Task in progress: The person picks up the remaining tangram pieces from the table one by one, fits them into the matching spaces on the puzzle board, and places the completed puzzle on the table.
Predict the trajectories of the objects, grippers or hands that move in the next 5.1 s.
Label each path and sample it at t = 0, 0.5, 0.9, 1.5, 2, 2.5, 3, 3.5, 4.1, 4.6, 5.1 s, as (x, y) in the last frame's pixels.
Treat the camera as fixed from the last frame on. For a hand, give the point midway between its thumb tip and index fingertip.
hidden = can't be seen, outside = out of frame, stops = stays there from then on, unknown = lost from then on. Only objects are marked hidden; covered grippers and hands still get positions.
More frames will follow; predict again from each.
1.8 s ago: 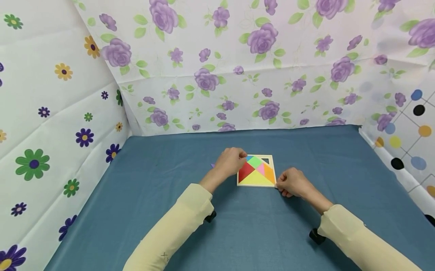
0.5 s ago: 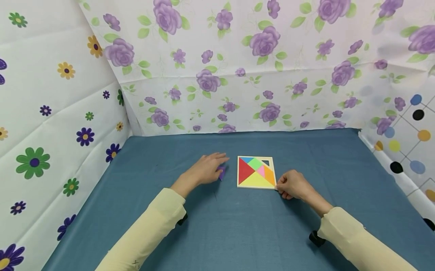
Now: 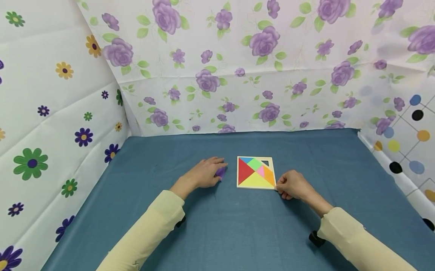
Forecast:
purple triangular tangram piece: (221, 172) (220, 172) (220, 173) (220, 172) (221, 171) (220, 171) (218, 172) (217, 173) (215, 174) (213, 175) (212, 176)
left hand: (222, 170) (221, 171) (221, 172) (220, 172) (220, 171) (220, 172) (218, 171) (217, 169) (215, 168) (214, 169) (212, 171)

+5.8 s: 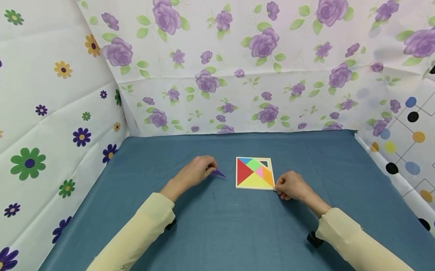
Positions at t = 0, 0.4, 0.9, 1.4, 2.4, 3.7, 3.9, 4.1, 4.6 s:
purple triangular tangram piece: (217, 173) (229, 167) (244, 165) (259, 162) (267, 162) stops
left hand: (215, 169) (226, 164) (241, 160) (254, 158) (264, 157) stops

